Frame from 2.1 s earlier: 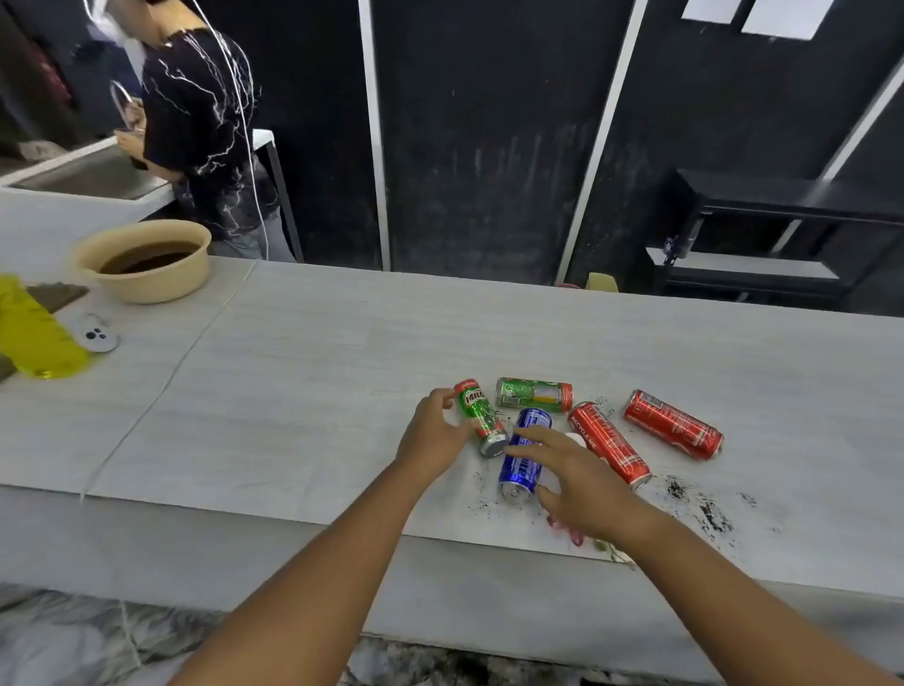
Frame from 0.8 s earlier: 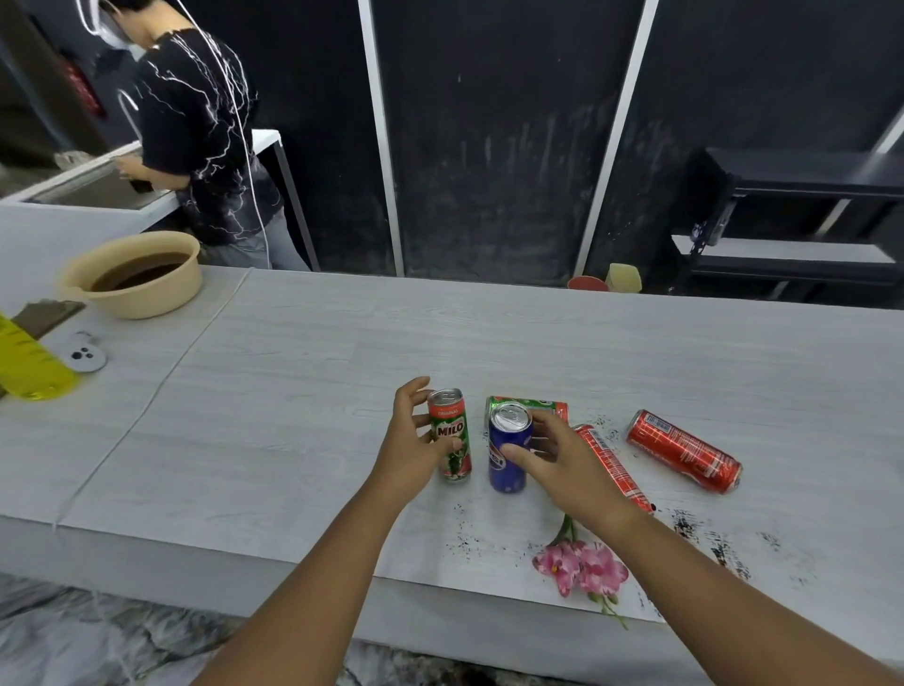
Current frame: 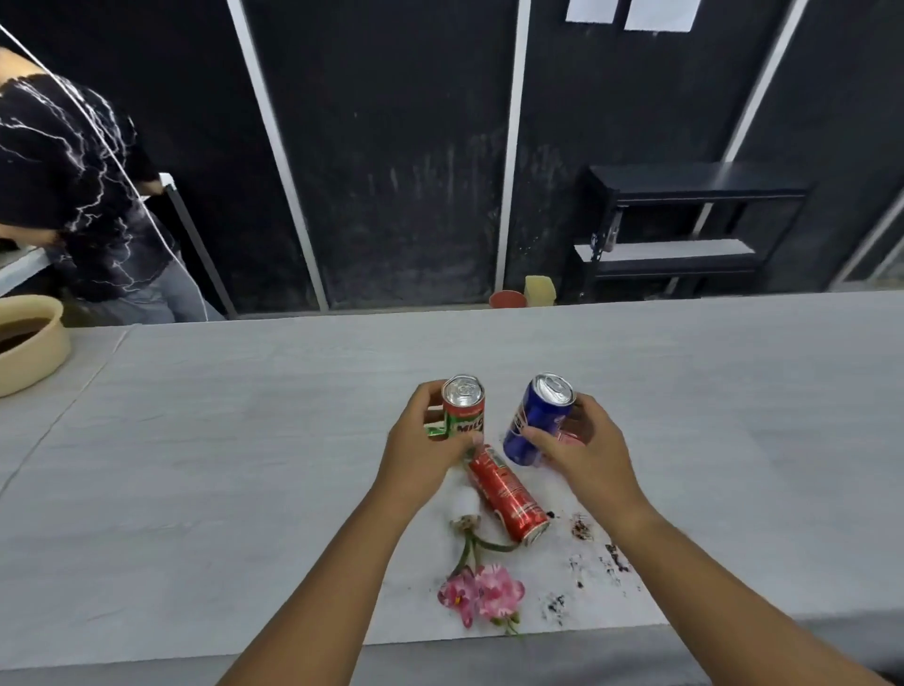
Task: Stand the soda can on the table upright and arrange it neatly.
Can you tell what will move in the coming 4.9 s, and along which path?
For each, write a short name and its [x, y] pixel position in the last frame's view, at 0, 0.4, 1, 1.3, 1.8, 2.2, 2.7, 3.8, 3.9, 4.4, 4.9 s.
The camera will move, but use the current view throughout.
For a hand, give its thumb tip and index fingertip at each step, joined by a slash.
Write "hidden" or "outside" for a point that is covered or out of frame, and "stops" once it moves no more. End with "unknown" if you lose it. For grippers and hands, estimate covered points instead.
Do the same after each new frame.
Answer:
green Milo can: [463, 410] [651, 398] [722, 395] [719, 402] stops
blue soda can: [538, 419] [722, 404] [771, 400] stops
red Coca-Cola can: [507, 494] [507, 494] [507, 494] [507, 494] [507, 494] [514, 506] [518, 505] [542, 438] [539, 433] [545, 440] [689, 422]
red Coca-Cola can: [571, 436] [571, 436] [571, 436] [571, 436] [571, 436] [573, 453] [580, 451] [625, 428] [620, 426] [610, 424] [782, 436]
left hand: [486, 438]/[465, 390] [670, 418]/[650, 373] [742, 423]/[718, 380] [714, 430]/[683, 380] [556, 418]/[544, 393] [521, 508]/[527, 462] [526, 529]/[544, 477] [564, 450]/[547, 412] [557, 443]/[536, 407] [565, 456]/[546, 412] [707, 429]/[688, 398]
right hand: [537, 432]/[561, 396] [714, 409]/[744, 389] [761, 410]/[788, 390] [760, 446]/[794, 426] [639, 459]/[648, 438] [592, 489]/[599, 443] [597, 488]/[606, 444] [619, 440]/[644, 398] [610, 438]/[633, 399] [599, 438]/[617, 408] [761, 447]/[788, 423]

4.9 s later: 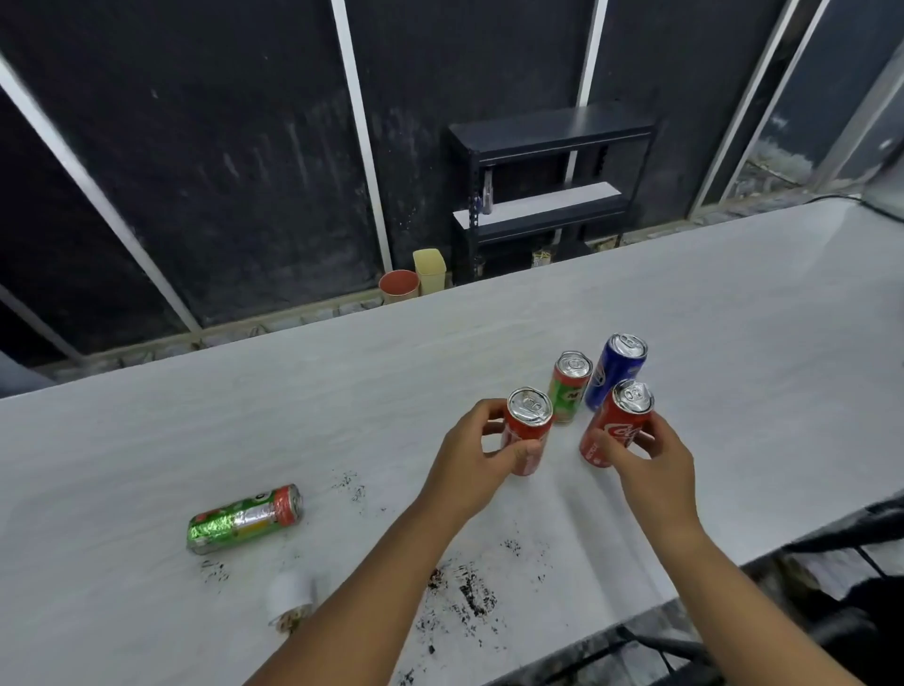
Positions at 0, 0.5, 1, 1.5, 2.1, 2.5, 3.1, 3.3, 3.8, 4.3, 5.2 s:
red Coca-Cola can: [525, 429] [596, 438] stops
red Coca-Cola can: [617, 421] [656, 417] stops
green Milo can: [244, 518] [244, 518] [244, 518] [244, 518] [244, 518] [251, 513] [353, 489] [433, 486] [621, 493] [676, 473] [684, 472]
left hand: [535, 442]/[517, 407] [613, 456]/[590, 417] [590, 479]/[560, 424] [399, 488]/[379, 453] [156, 610]/[134, 579] [130, 639]/[122, 609] [145, 606]/[141, 585] [253, 526]/[256, 503] [504, 480]/[501, 443] [506, 468]/[507, 429] [402, 447]/[405, 415]
right hand: [599, 439]/[622, 405] [638, 442]/[660, 408] [644, 471]/[682, 436] [498, 524]/[508, 487] [286, 537]/[291, 488] [278, 542]/[274, 494] [344, 517]/[357, 473] [424, 510]/[436, 470] [614, 497]/[650, 468] [668, 481]/[708, 456] [628, 552]/[646, 540]

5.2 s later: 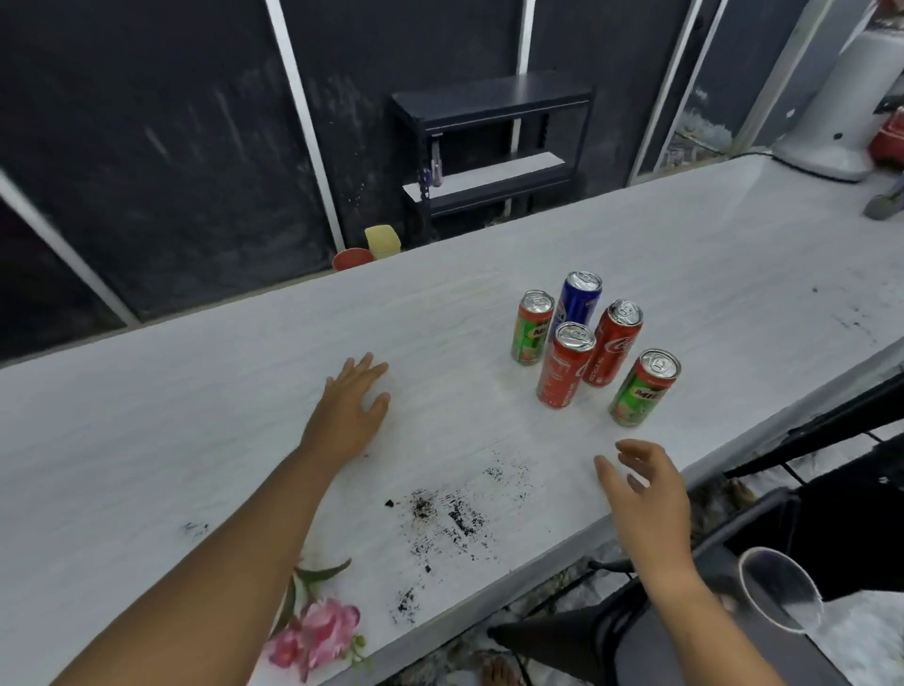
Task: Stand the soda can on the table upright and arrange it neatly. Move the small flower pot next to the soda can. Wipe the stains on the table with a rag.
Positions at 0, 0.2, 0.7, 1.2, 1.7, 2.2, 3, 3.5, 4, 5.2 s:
small white pot with pink flower: [308, 608] [308, 608] [308, 608] [285, 565] [291, 520] [358, 430] [481, 342] [474, 337] stops
left hand: [384, 393]/[383, 364] [267, 433]/[267, 404] [138, 548]/[130, 519] [142, 541]/[133, 520] [142, 540]/[136, 517] [153, 536]/[138, 518] [411, 363]/[395, 336] [411, 362]/[394, 334] [434, 418]/[439, 436] outside
right hand: [602, 457]/[616, 445] [492, 484]/[495, 474] [283, 554]/[260, 548] [270, 543]/[267, 529] [297, 517]/[287, 502] [360, 464]/[366, 429] [467, 359]/[478, 346] [487, 389]/[496, 358] [548, 472]/[550, 451] outside

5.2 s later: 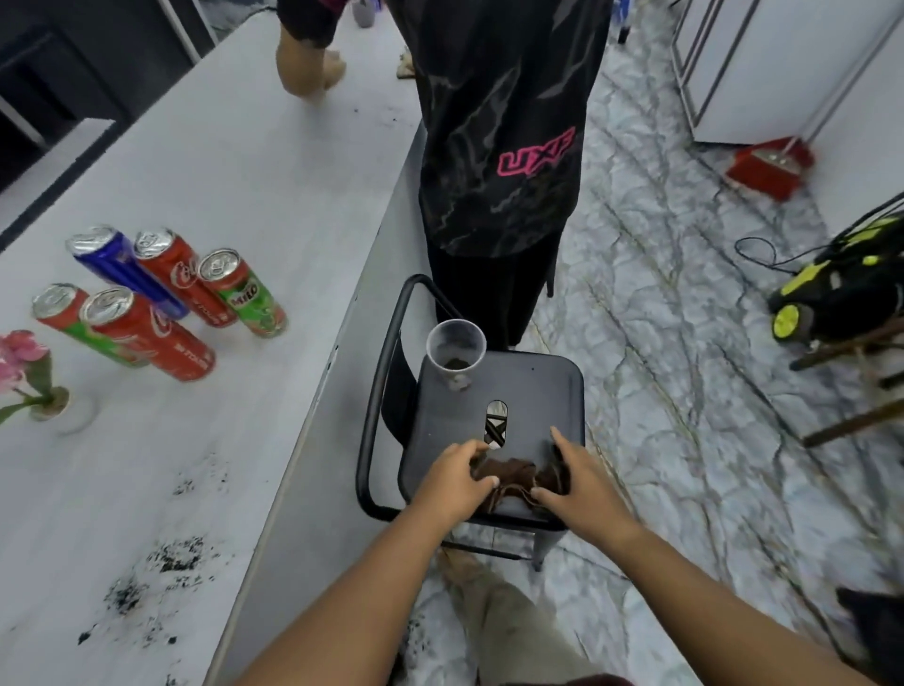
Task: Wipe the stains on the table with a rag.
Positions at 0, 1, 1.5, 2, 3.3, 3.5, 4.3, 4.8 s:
brown rag: [517, 484] [412, 525] outside outside outside outside outside outside
left hand: [496, 480]/[487, 450] [380, 531]/[383, 523] outside outside outside outside outside outside
right hand: [531, 493]/[552, 434] [431, 496]/[422, 484] outside outside outside outside outside outside

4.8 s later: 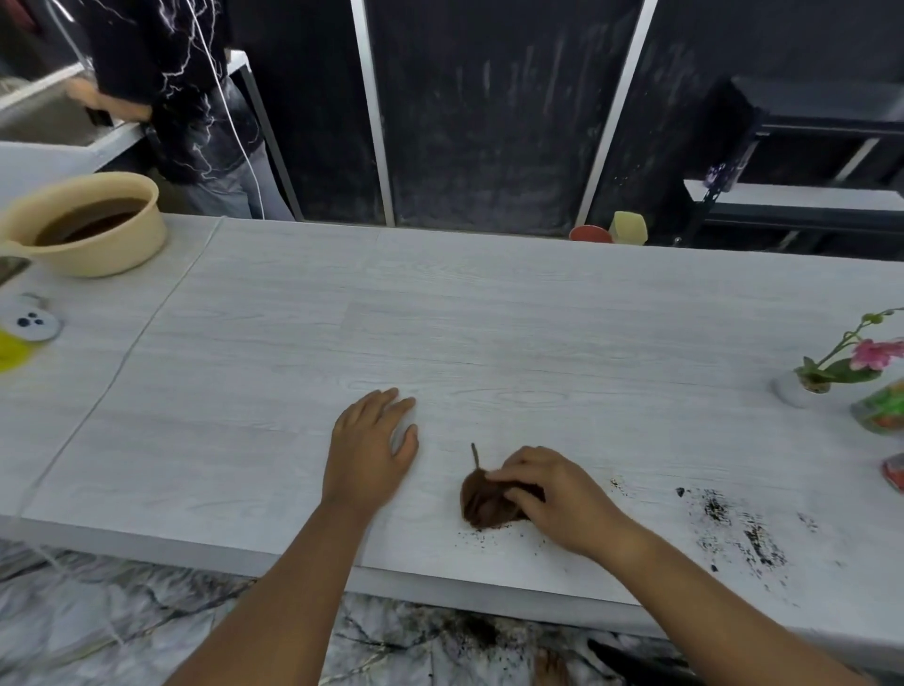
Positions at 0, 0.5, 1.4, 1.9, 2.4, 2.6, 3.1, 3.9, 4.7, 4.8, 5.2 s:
brown rag: [493, 499] [471, 448] [892, 531] [693, 497] [731, 498] [714, 499] [681, 511] [689, 495] [541, 468] [590, 439] [545, 493]
left hand: [409, 429]/[406, 401] [410, 428]/[407, 403] [412, 433]/[406, 407] [410, 438]/[404, 416] [432, 467]/[413, 432] [432, 467]/[414, 432] [427, 464]/[412, 432] [427, 463]/[412, 431] [423, 462]/[411, 431] [414, 465]/[408, 432] [407, 470]/[404, 435]
right hand: [512, 494]/[489, 477] [494, 456]/[475, 438] outside [704, 512]/[702, 490] [752, 494]/[751, 482] [732, 520]/[730, 507] [716, 515]/[713, 496] [715, 487]/[719, 474] [564, 455]/[559, 438] [603, 433]/[601, 416] [565, 515]/[558, 491]

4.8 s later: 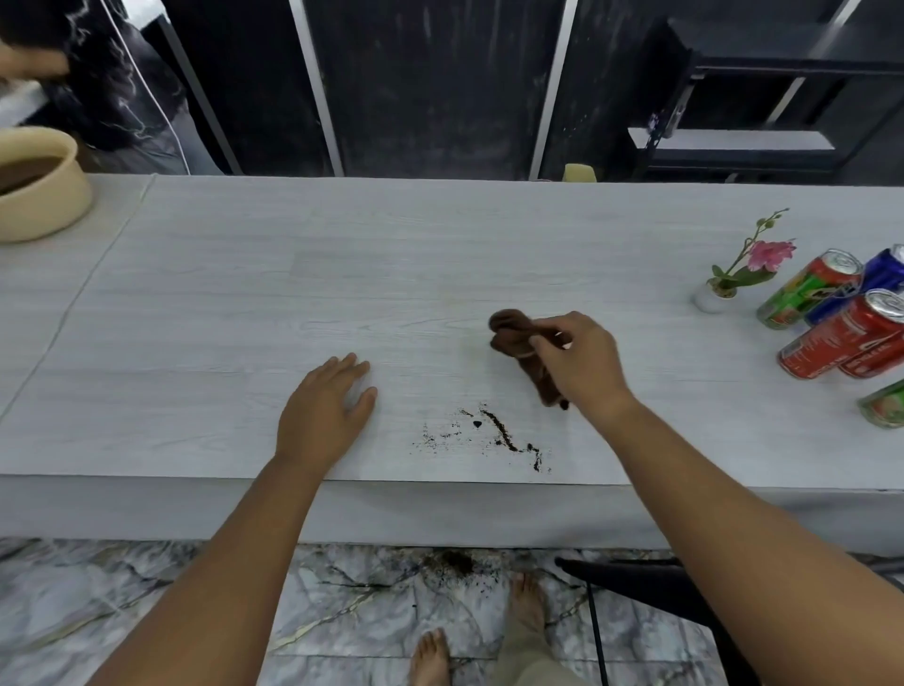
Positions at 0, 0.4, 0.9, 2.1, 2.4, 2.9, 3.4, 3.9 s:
brown rag: [527, 349] [489, 401] [570, 435] [424, 417] [421, 427] [464, 395] [460, 469] [444, 427]
left hand: [368, 390]/[361, 363] [362, 395]/[357, 365] [362, 395]/[357, 367] [350, 392]/[355, 366] stops
right hand: [538, 342]/[535, 328] [507, 418]/[501, 399] [570, 442]/[572, 432] [445, 411]/[423, 403] [443, 421]/[425, 410] [487, 398]/[473, 384] [486, 474]/[469, 460] [468, 435]/[453, 421]

